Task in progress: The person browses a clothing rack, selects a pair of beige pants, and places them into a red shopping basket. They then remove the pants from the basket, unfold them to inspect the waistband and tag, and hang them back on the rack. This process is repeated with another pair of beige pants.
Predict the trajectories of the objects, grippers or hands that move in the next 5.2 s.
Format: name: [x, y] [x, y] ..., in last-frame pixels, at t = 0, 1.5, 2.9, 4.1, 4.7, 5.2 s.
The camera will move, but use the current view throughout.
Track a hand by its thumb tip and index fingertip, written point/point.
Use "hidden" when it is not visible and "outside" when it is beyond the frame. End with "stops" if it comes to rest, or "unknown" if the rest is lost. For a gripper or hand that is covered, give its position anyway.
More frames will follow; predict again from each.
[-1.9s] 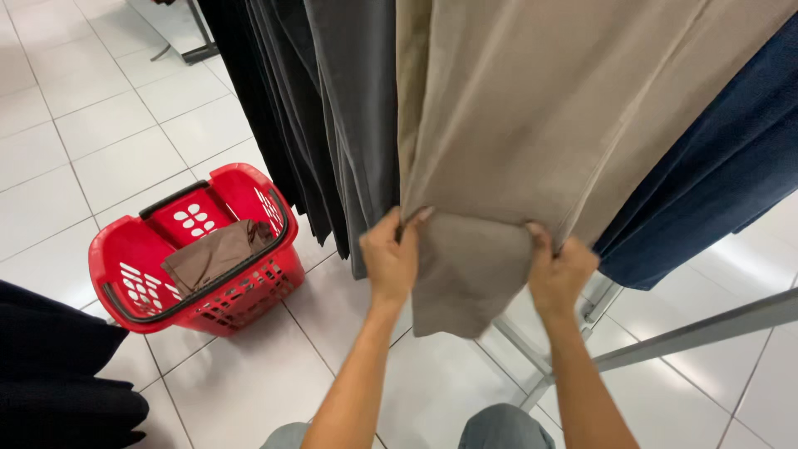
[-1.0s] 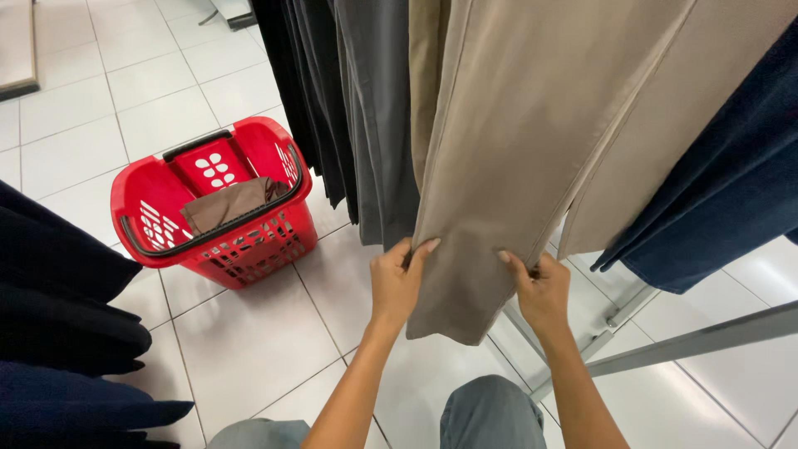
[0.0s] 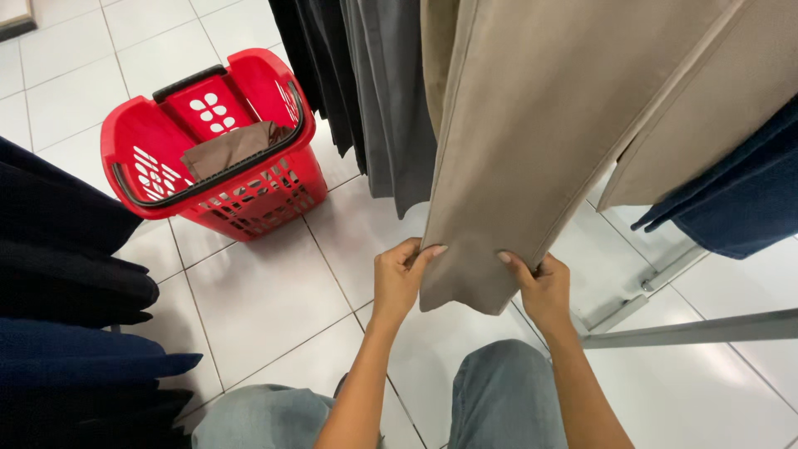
beige pants: [574, 100] [570, 127] [533, 115] outside outside outside
left hand: [438, 254]/[436, 251] [439, 295]/[436, 292] [452, 299]/[455, 299] [462, 197]/[464, 203] [453, 288]/[452, 281] [650, 171]/[644, 137]
right hand: [509, 261]/[516, 275] [508, 311]/[507, 315] [486, 303]/[484, 312] [554, 177]/[551, 170] [518, 279]/[510, 276] unknown

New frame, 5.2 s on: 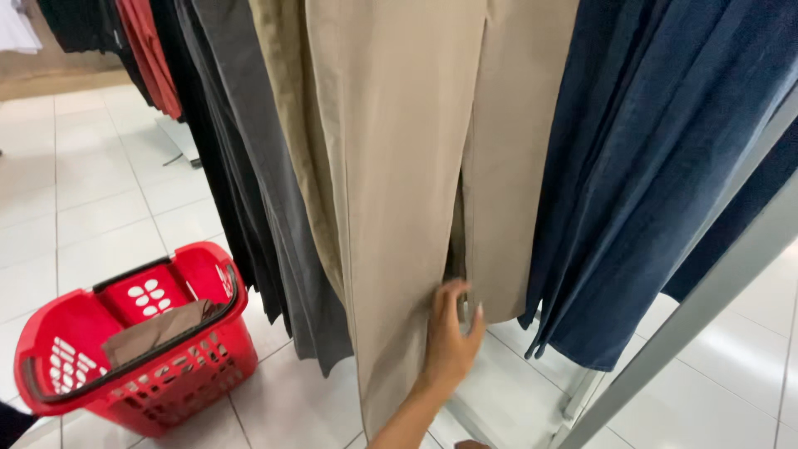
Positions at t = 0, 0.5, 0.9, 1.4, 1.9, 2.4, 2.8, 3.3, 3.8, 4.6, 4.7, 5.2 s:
beige pants: [430, 137] [416, 109] [382, 145] [462, 128] [473, 143] [485, 167] [485, 180] [495, 202] [489, 212] [499, 244] [498, 247] [493, 270]
left hand: [475, 312]/[464, 290] [487, 171]/[479, 172] [469, 201]/[469, 200] [447, 214]/[446, 215] [448, 251]/[445, 256] [449, 293]/[445, 296] [461, 326]/[437, 340] [455, 347]/[442, 356] [444, 364]/[442, 363] [435, 389]/[434, 391] [436, 393]/[435, 394] [434, 411]/[434, 411]

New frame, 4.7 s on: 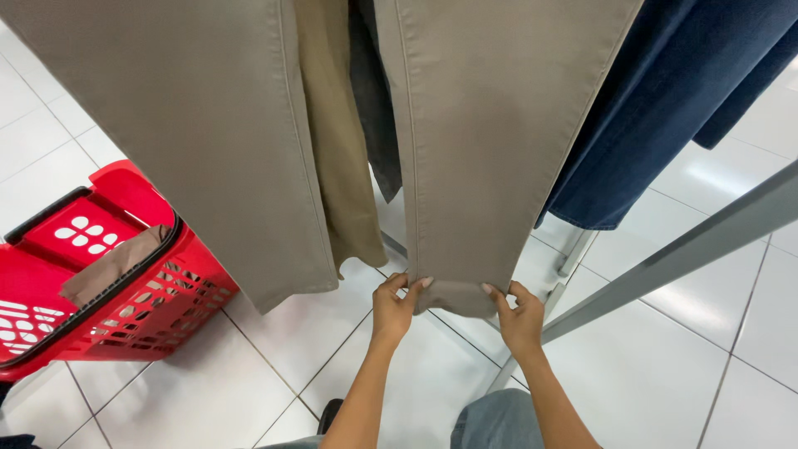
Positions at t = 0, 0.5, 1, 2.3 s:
beige pants: [486, 100] [481, 132] [487, 159] [489, 40]
left hand: [424, 283]/[424, 285] [424, 300]/[424, 300] [429, 325]/[428, 330] [458, 249]/[451, 259]
right hand: [488, 288]/[492, 291] [480, 303]/[486, 305] [470, 332]/[477, 341] [501, 233]/[498, 246]

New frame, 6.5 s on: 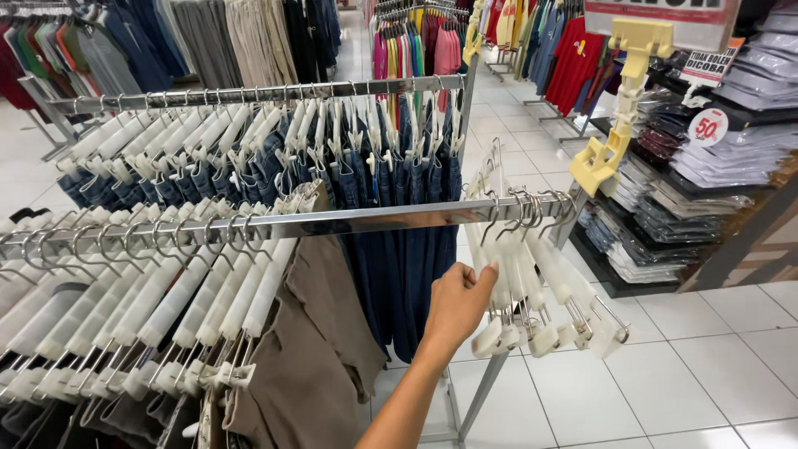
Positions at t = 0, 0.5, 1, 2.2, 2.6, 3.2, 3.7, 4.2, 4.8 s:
white clip hanger: [491, 268] [430, 263] [369, 377] outside outside outside outside outside outside
left hand: [494, 269]/[477, 290] [447, 286]/[448, 291] [366, 417]/[371, 402] outside outside outside outside outside outside

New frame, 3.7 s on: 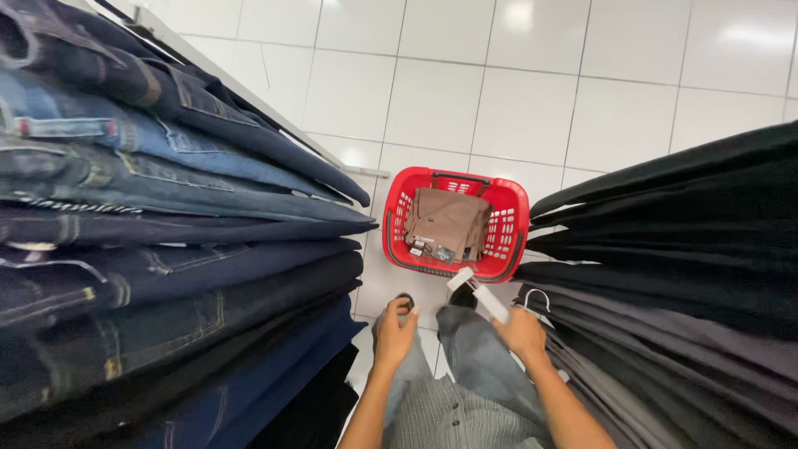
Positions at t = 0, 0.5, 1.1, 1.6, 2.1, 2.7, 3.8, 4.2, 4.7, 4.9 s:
beige pants with tags: [446, 223] [446, 223] [446, 223] [445, 222] [445, 226] [447, 228] [444, 224] [442, 217] [446, 217] [444, 206]
white clip hanger: [501, 312] [510, 315] [484, 276] [482, 274] [473, 256] [476, 259] [477, 261] [487, 263] [499, 250] [493, 243]
left hand: [415, 309]/[405, 301] [418, 293]/[416, 290] [425, 248]/[412, 232] [422, 237]/[414, 239] [417, 244]/[413, 244] [422, 244]/[409, 239] [424, 245]/[431, 239] [428, 248]/[437, 241] [436, 211]/[432, 206] [427, 195]/[424, 194]
right hand: [492, 321]/[505, 324] [497, 312]/[500, 314] [474, 270]/[474, 275] [471, 269]/[472, 276] [461, 251]/[463, 252] [461, 251]/[465, 255] [460, 257]/[464, 257] [473, 256]/[476, 256] [486, 238]/[494, 236] [480, 229]/[485, 229]

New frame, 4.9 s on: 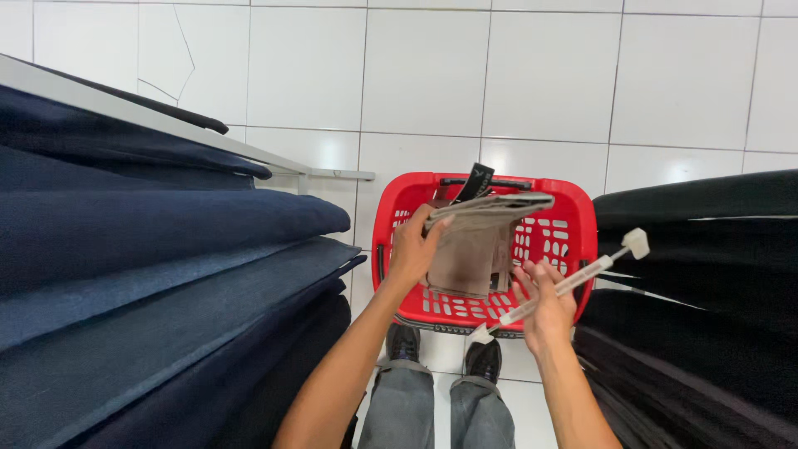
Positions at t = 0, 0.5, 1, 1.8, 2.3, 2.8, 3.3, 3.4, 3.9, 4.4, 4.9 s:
beige pants with tags: [476, 237] [468, 228] [466, 192] [464, 191] [465, 206] [469, 270] [459, 242] [458, 227] [459, 210] [494, 221] [499, 226]
white clip hanger: [559, 288] [550, 248] [560, 245] [460, 235] [503, 282] [530, 432] [525, 326] [503, 282] [492, 205] [594, 205] [622, 205]
left hand: [449, 223]/[443, 219] [423, 198]/[424, 190] [434, 193]/[420, 181] [419, 163]/[424, 158] [438, 204]/[426, 160] [433, 198]/[418, 164] [428, 204]/[418, 160] [431, 203]/[419, 161] [461, 207]/[431, 150] [439, 207]/[406, 203] [392, 190]/[392, 195]
right hand: [535, 267]/[541, 263] [516, 239]/[532, 225] [533, 231]/[537, 230] [451, 216]/[449, 227] [491, 268]/[495, 280] [521, 417]/[526, 427] [502, 312]/[507, 308] [481, 274]/[484, 268] [468, 192]/[483, 182] [567, 198]/[582, 196] [606, 197]/[619, 203]

